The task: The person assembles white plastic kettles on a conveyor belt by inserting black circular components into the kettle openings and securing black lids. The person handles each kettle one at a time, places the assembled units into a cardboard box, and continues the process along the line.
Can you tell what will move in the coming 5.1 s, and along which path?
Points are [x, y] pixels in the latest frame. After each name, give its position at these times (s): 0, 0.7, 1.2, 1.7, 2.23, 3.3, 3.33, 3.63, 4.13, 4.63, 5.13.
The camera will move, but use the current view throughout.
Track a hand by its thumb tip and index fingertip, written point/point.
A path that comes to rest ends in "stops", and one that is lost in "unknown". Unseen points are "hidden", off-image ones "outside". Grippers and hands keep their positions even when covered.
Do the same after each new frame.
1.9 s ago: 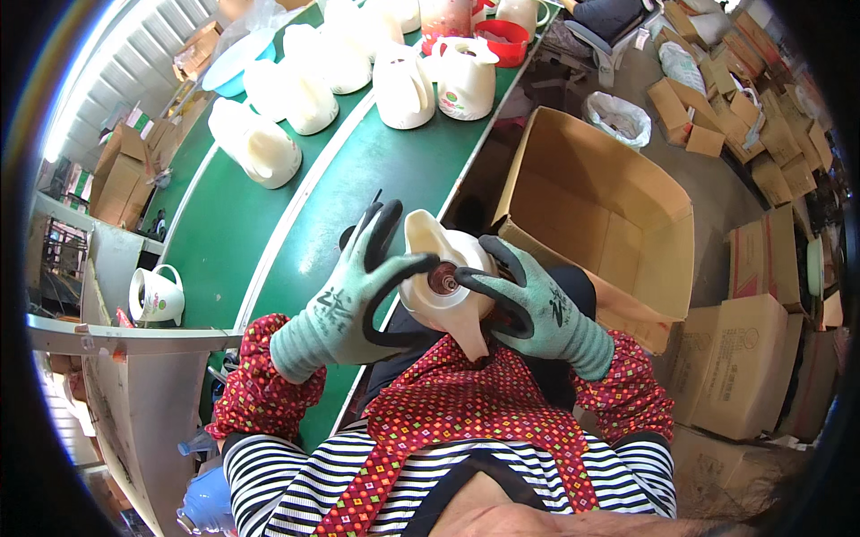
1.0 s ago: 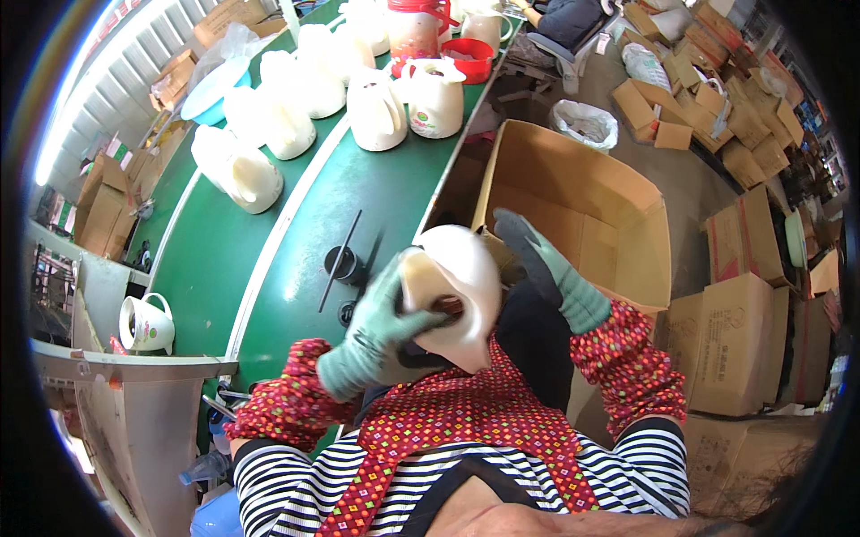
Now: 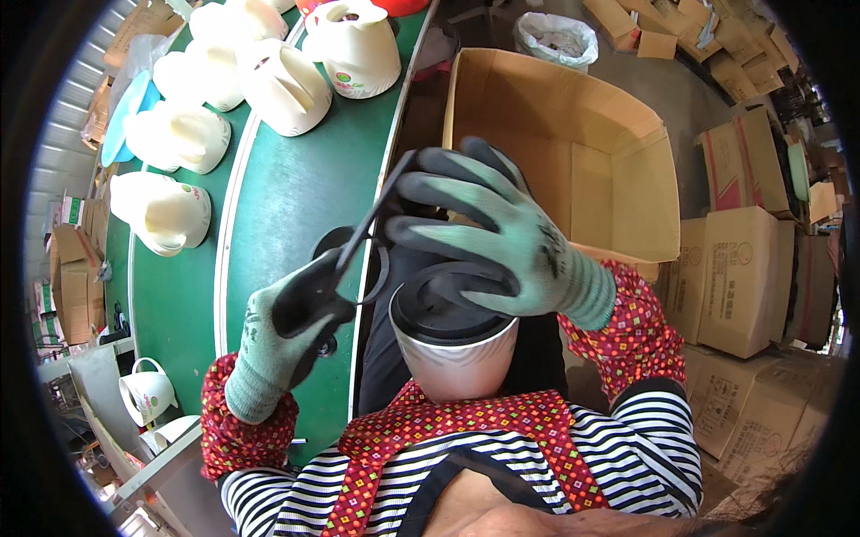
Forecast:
white plastic kettle: [454, 336] [509, 259] [519, 290] [445, 411] [417, 402] [139, 253] [141, 249] [141, 257] [143, 270] hidden hidden
black T-handle socket wrench: [352, 259] [502, 247] [464, 254] [430, 278] [273, 285] [269, 292] [269, 292] [269, 292] [269, 292] hidden hidden
empty cardboard box: [562, 158] [562, 158] [562, 158] [562, 158] [562, 158] [562, 158] [562, 158] [562, 158] [574, 175] [607, 171] [756, 169]
left hand: [344, 311]/[338, 259] [556, 329]/[574, 295] [431, 266]/[430, 199] [404, 234]/[408, 234] [286, 287]/[277, 297] [149, 261]/[153, 264] [148, 258]/[153, 260] [142, 249]/[137, 251] [421, 226]/[391, 188] [500, 172]/[496, 169] [658, 215]/[652, 206]
right hand: [451, 284]/[412, 230] [435, 259]/[422, 252] [460, 263]/[450, 241] [442, 337]/[450, 259] [542, 261]/[533, 243] [568, 316]/[556, 302] [560, 321]/[553, 305] [578, 314]/[557, 303] [613, 251]/[595, 249] [645, 251]/[638, 255] [781, 321]/[781, 311]

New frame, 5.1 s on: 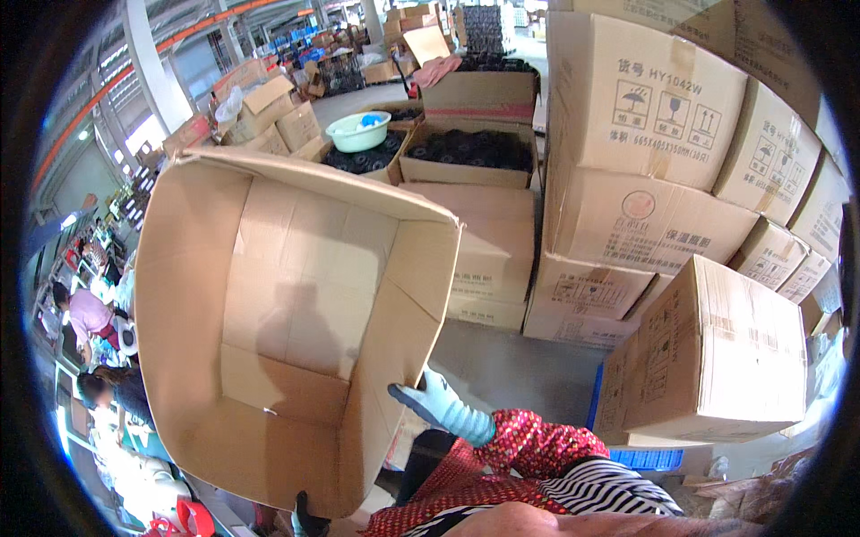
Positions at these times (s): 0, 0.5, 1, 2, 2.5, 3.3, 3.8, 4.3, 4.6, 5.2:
empty cardboard box: [296, 322] [351, 262] [392, 184] [236, 271] [247, 214] [305, 183] stops
pale green basin of blue and white caps: [359, 130] [359, 130] [359, 130] [359, 130] [359, 130] [359, 124] [386, 104] stops
cardboard box of black round bases: [360, 161] [360, 161] [360, 161] [360, 161] [360, 161] [360, 161] [369, 210] [371, 205] [375, 206] [380, 214]
left hand: [317, 488]/[317, 479] [360, 380]/[362, 374] [368, 307]/[368, 303] [258, 318]/[260, 318] [243, 228]/[246, 232] [298, 186]/[296, 192] [314, 180]/[313, 183] [310, 190]/[309, 194] [311, 189]/[306, 191] [308, 195]/[304, 197]
right hand: [391, 390]/[398, 359] [438, 284]/[448, 263] [485, 174]/[482, 167] [421, 253]/[422, 236] [416, 225]/[426, 219] [366, 137]/[371, 137] [386, 110]/[393, 117] [406, 156]/[417, 150] [409, 168]/[423, 169] [422, 175]/[430, 175]

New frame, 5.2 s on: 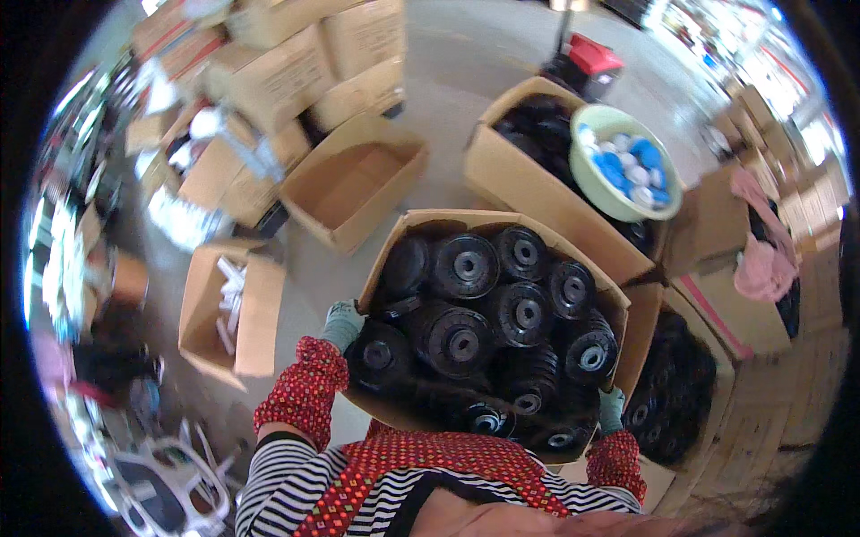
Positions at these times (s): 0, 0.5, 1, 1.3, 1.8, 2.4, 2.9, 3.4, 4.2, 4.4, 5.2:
cardboard box of black round bases: [484, 333] [398, 351] [351, 495] outside outside outside outside outside outside outside outside
left hand: [366, 315]/[355, 307] [315, 433]/[307, 432] outside outside outside outside outside outside outside outside outside
right hand: [597, 388]/[604, 387] [477, 309]/[484, 301] [331, 403]/[328, 387] [285, 466]/[276, 451] outside outside outside outside outside outside outside

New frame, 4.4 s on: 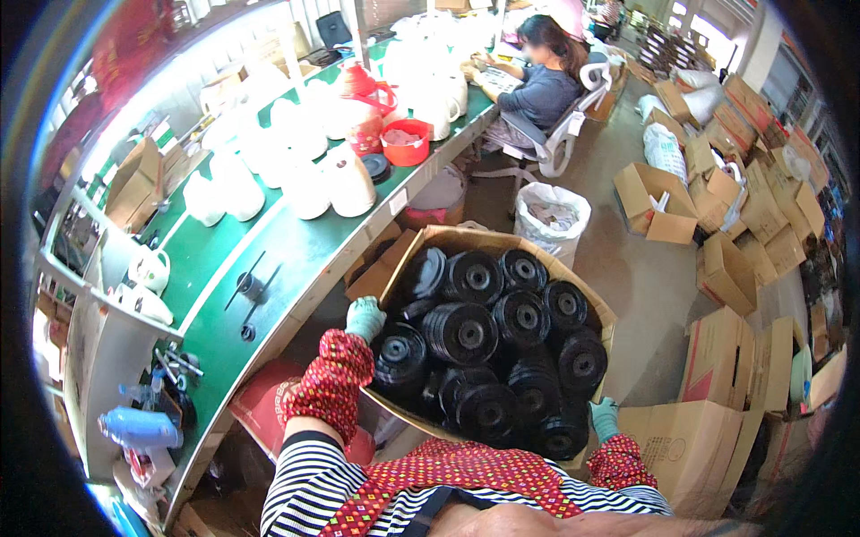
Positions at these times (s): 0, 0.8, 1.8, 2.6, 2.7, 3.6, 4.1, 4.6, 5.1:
cardboard box of black round bases: [486, 346] [462, 309] stops
stack of black round bases: [460, 333] [460, 333] [437, 313] [427, 302] [424, 302] [420, 293] [440, 287] [326, 241] [296, 248]
black round kettle base: hidden hidden hidden hidden hidden hidden hidden [321, 218] [274, 234]
left hand: [385, 314]/[373, 305] [386, 307]/[372, 286] [428, 316]/[432, 275] [412, 304]/[426, 264] [411, 304]/[425, 265] [410, 297]/[413, 257] [410, 294]/[404, 253] [295, 255]/[318, 249] [257, 292]/[271, 288]
right hand: [584, 402]/[597, 403] [533, 353]/[530, 350] [460, 324]/[453, 321] [454, 301]/[441, 299] [451, 300]/[441, 298] [455, 301]/[446, 314] [469, 293]/[460, 287] [307, 244]/[318, 215] [285, 269]/[283, 236]

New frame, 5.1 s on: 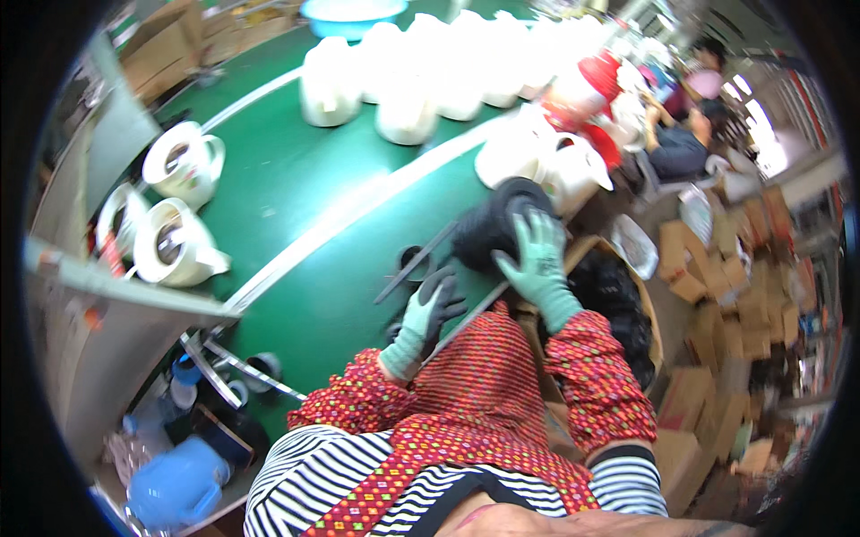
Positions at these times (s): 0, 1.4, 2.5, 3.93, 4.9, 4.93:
white plastic kettle: [184, 162] [292, 86] [525, 394] [478, 365] [531, 415] [532, 416]
black round kettle base: [521, 211] [532, 210] [532, 210] [560, 375] [607, 463] [604, 458]
left hand: [448, 278]/[451, 269] [270, 125]/[263, 96] [467, 379]/[481, 345] [474, 356]/[487, 349] [513, 379]/[516, 349] [518, 377]/[520, 347]
right hand: [498, 256]/[517, 213] [616, 311]/[618, 293] [585, 422]/[570, 396] [535, 409]/[578, 335] [577, 470]/[633, 400] [587, 457]/[628, 394]

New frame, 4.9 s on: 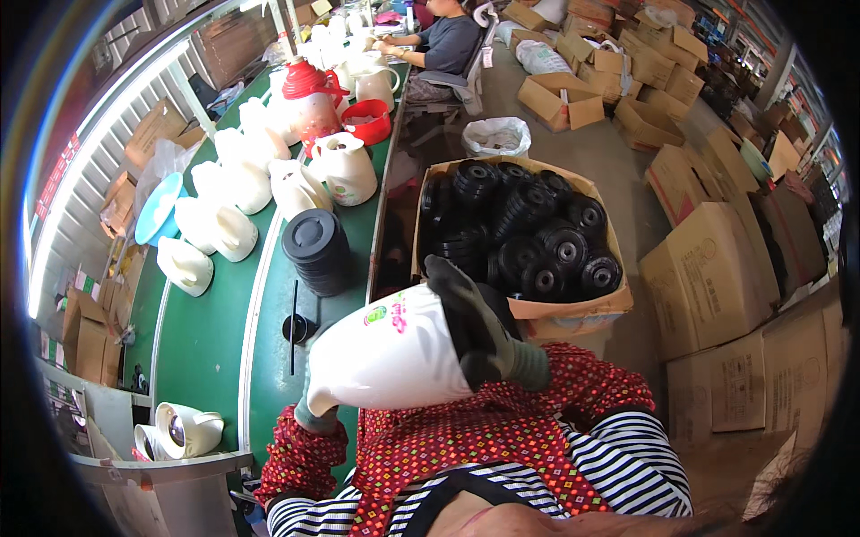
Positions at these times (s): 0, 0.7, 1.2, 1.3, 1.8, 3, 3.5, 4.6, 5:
white plastic kettle: [390, 353] [400, 338] [374, 382] [375, 390] [380, 353] [402, 364] [398, 360] [391, 371] [385, 348]
black round kettle base: [464, 336] [484, 325] [418, 369] [410, 377] [451, 336] hidden hidden hidden hidden
left hand: [346, 338]/[348, 317] [333, 323]/[337, 302] [376, 363]/[397, 351] [390, 368]/[408, 355] [345, 352]/[345, 339] [411, 395]/[403, 353] [409, 396]/[395, 336] [384, 348]/[373, 326] [384, 346]/[378, 312]
right hand: [450, 347]/[437, 268] [459, 332]/[457, 273] [447, 422]/[398, 340] [452, 431]/[381, 367] [440, 337]/[431, 301] [430, 376]/[403, 357] [432, 364]/[404, 324] [394, 351]/[391, 310] [386, 319]/[379, 291]

